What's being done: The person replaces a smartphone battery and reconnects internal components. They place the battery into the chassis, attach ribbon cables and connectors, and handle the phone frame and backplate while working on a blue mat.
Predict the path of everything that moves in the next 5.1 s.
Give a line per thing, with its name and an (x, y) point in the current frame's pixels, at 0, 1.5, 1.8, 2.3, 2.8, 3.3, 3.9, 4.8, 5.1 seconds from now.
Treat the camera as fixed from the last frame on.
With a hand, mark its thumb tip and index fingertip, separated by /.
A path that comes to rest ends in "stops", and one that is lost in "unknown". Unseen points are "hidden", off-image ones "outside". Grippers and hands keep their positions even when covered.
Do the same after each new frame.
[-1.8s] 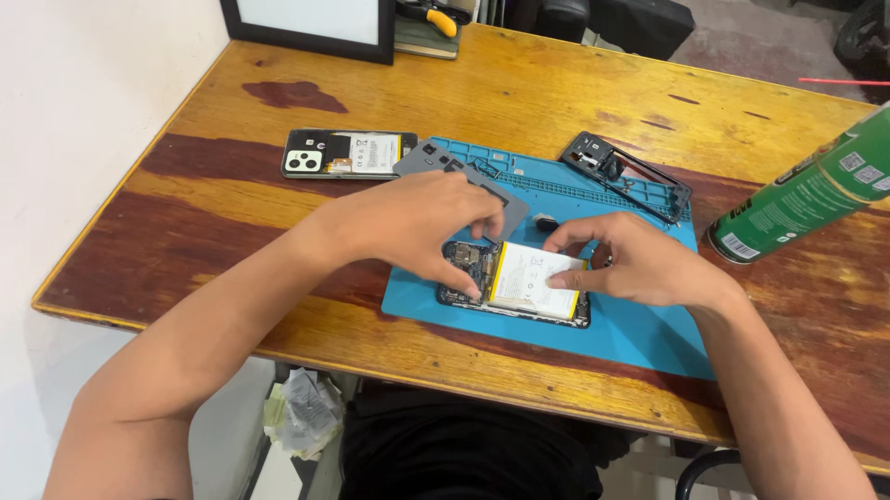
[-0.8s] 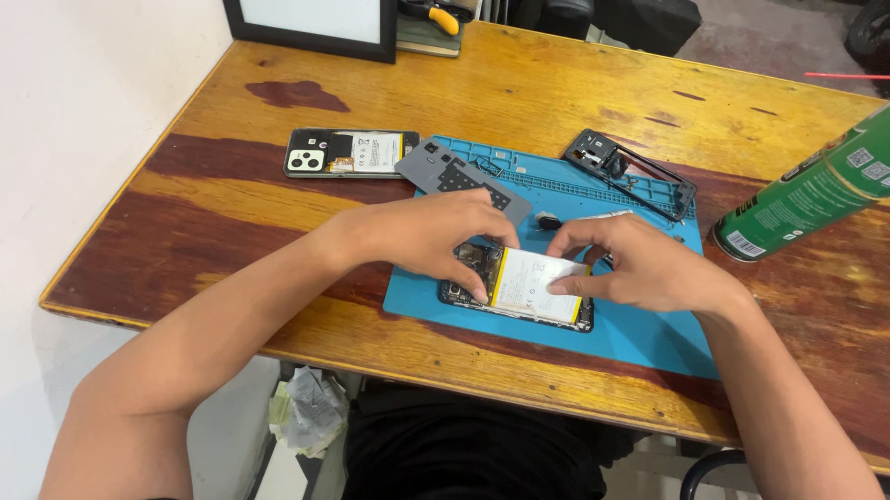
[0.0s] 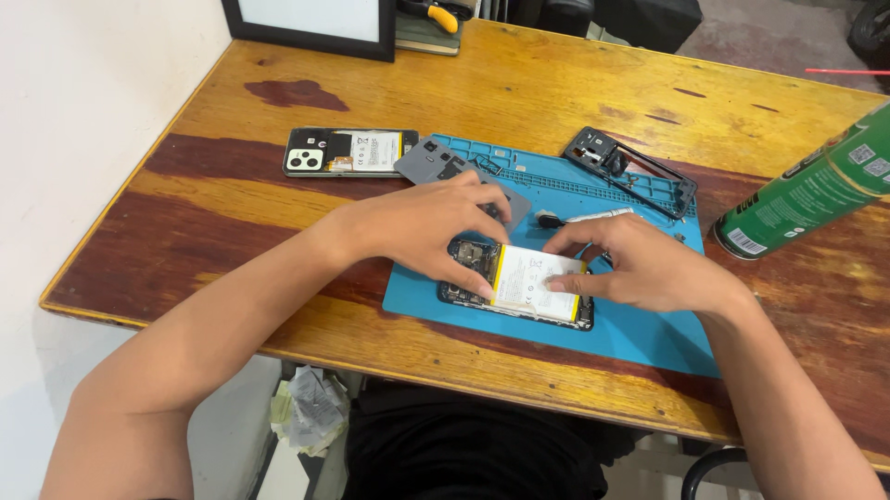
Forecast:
left hand: (481, 300)/(501, 253) (478, 293)/(509, 252) (478, 294)/(507, 248) (480, 294)/(509, 249) (480, 294)/(518, 246) (479, 301)/(501, 276) (469, 266)/(471, 233) (472, 271)/(475, 233) (455, 308)/(474, 235)
right hand: (552, 292)/(537, 259) (555, 290)/(538, 255) (549, 292)/(531, 252) (559, 317)/(536, 252) (557, 319)/(539, 231) (558, 318)/(541, 226) (506, 317)/(493, 250) (498, 313)/(493, 254) (498, 336)/(498, 242)

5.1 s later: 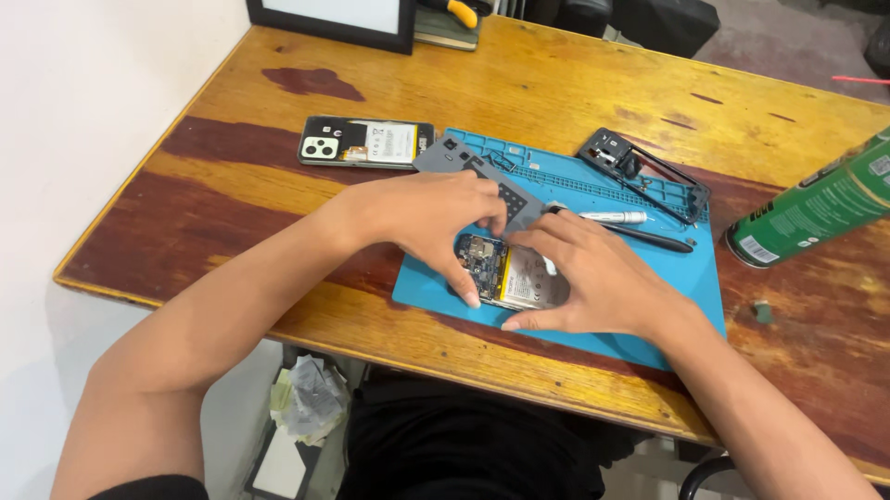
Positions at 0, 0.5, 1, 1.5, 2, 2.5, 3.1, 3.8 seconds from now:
white battery with yellow edges: (537, 279) (542, 284) (554, 290) (561, 290) (559, 297) (554, 293) (541, 299) (541, 299)
open phone chassis with exposed circuit board: (524, 278) (529, 282) (536, 286) (539, 285) (539, 292) (535, 290) (523, 296) (523, 296)
left hand: (466, 305)/(486, 233) (464, 305)/(489, 235) (467, 310)/(492, 248) (470, 310)/(497, 241) (499, 265)/(502, 251) (509, 246)/(500, 251) (505, 278)/(486, 255) (487, 329)/(493, 257)
right hand: (507, 334)/(511, 240) (522, 323)/(523, 245) (558, 302)/(535, 252) (621, 285)/(607, 288) (595, 273)/(594, 275) (583, 271)/(591, 279) (578, 270)/(580, 269) (616, 271)/(630, 253)

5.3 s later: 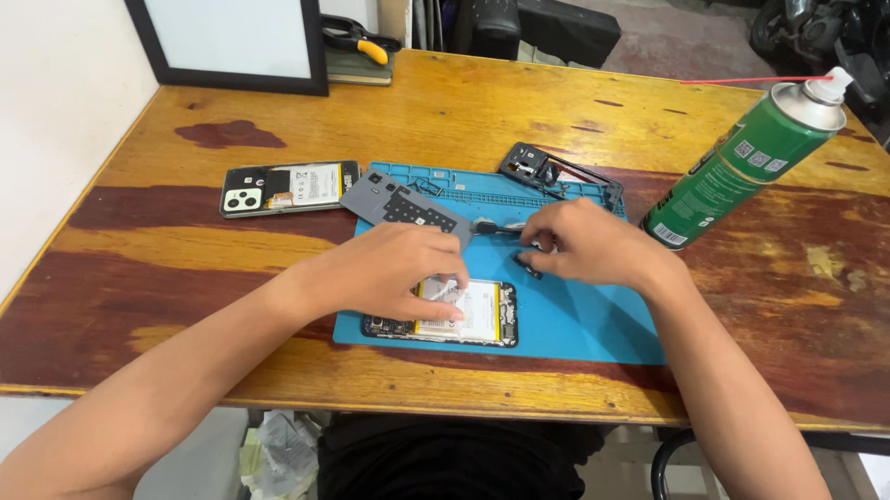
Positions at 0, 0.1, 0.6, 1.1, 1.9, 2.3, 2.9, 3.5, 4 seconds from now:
small charging port circuit board: (528, 262) (527, 262) (529, 274) (517, 287) (529, 287) (500, 272) (492, 274) (491, 268) (506, 268)
left hand: (459, 319)/(455, 287) (451, 342)/(456, 289) (464, 385)/(505, 294) (468, 384)/(501, 293) (487, 355)/(504, 281) (488, 295)/(475, 279) (481, 277)/(482, 262) (486, 281)/(480, 264) (482, 290)/(479, 277)
right hand: (529, 264)/(528, 243) (527, 270)/(525, 249) (534, 273)/(512, 265) (528, 277)/(520, 274) (531, 279)/(524, 276) (518, 265)/(515, 263) (512, 293)/(507, 270) (522, 283)/(505, 272) (530, 271)/(515, 261)

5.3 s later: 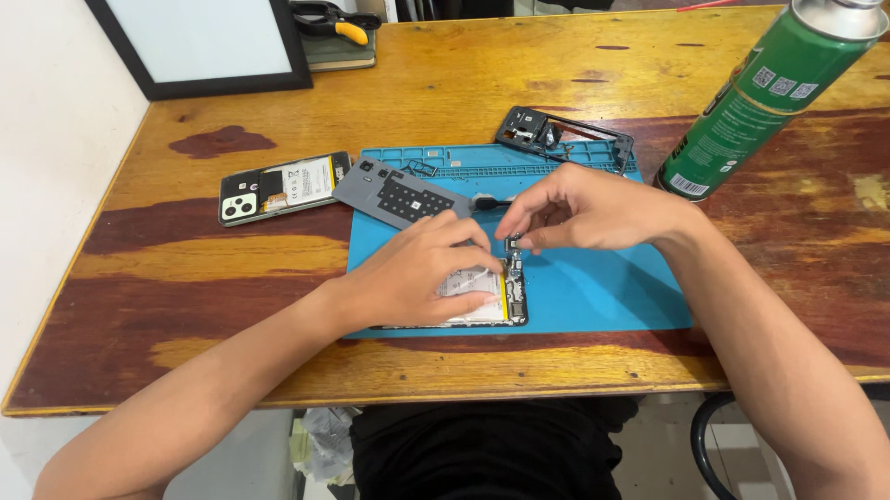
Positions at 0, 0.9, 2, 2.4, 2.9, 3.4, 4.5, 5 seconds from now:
small charging port circuit board: (515, 256) (528, 264) (535, 265) (543, 281) (542, 280) (546, 278) (519, 273) (514, 276)
left hand: (484, 304)/(493, 277) (482, 303)/(511, 270) (483, 301)/(502, 277) (480, 302)/(501, 275) (481, 302)/(494, 267) (479, 303)/(494, 261) stops
right hand: (528, 249)/(501, 240) (530, 255)/(520, 250) (548, 250)/(539, 250) (533, 280)/(540, 273) (536, 280)/(538, 271) (535, 282)/(537, 270) (525, 269)/(522, 258) (516, 272)/(517, 259)

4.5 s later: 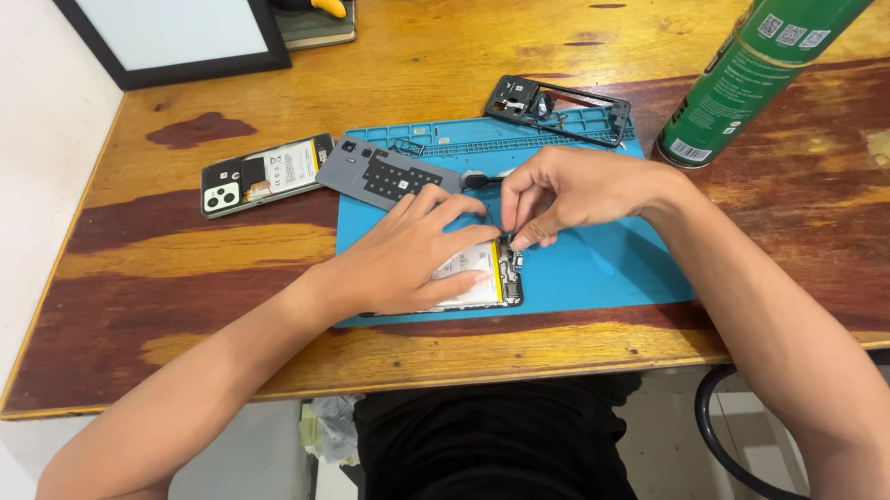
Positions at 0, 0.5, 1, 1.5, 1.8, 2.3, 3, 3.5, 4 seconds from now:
left hand: (472, 285)/(495, 238) (471, 286)/(492, 240) (474, 284)/(485, 239) (470, 287)/(489, 234) (473, 286)/(488, 236) (470, 286)/(489, 248) (469, 287)/(496, 258) (470, 286)/(490, 254) (469, 286)/(492, 251)
right hand: (520, 249)/(517, 237) (511, 252)/(512, 238) (511, 258)/(502, 244) (510, 265)/(513, 244) (509, 263)/(507, 246) (510, 261)/(514, 242) (517, 259)/(508, 242) (514, 256)/(515, 246) (519, 248)/(509, 238)

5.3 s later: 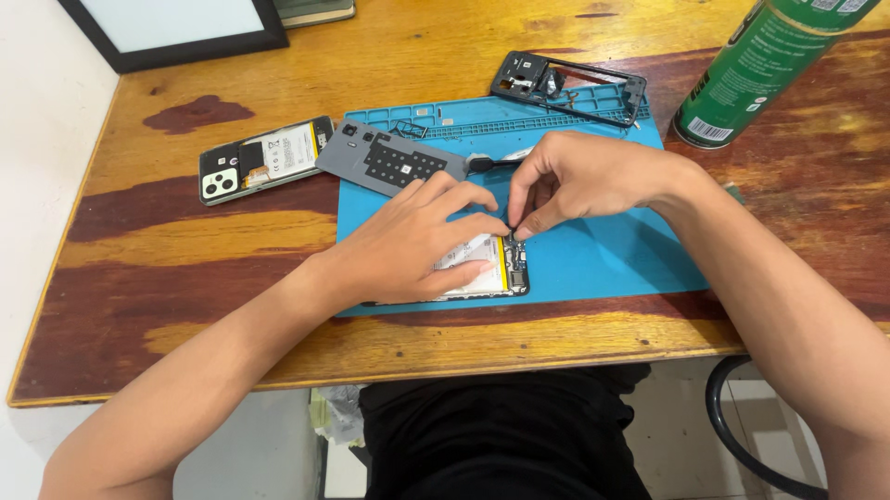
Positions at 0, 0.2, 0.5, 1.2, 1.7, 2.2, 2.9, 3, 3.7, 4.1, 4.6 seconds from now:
white battery with yellow edges: (464, 264) (464, 264) (464, 264) (464, 264) (464, 264) (464, 264) (464, 264) (464, 264) (464, 264) (463, 265) (443, 263)
open phone chassis with exposed circuit board: (448, 267) (448, 267) (448, 267) (448, 267) (448, 267) (448, 267) (448, 267) (448, 267) (448, 267) (443, 265) (424, 261)
left hand: (478, 273)/(500, 234) (476, 273)/(499, 235) (476, 273)/(502, 236) (474, 274)/(499, 236) (479, 273)/(509, 235) (479, 273)/(502, 236) (487, 289)/(519, 260) (489, 296)/(518, 258) (505, 318)/(527, 246) (498, 315)/(520, 253) (473, 319)/(498, 254)
right hand: (524, 239)/(518, 229) (520, 240)/(512, 233) (515, 240)/(521, 221) (520, 256)/(538, 229) (528, 233)/(529, 228) (517, 232)/(525, 230) (521, 225)/(524, 225) (522, 224)/(523, 226) (509, 204)/(517, 199) (503, 190)/(516, 188) (503, 191)/(518, 189)

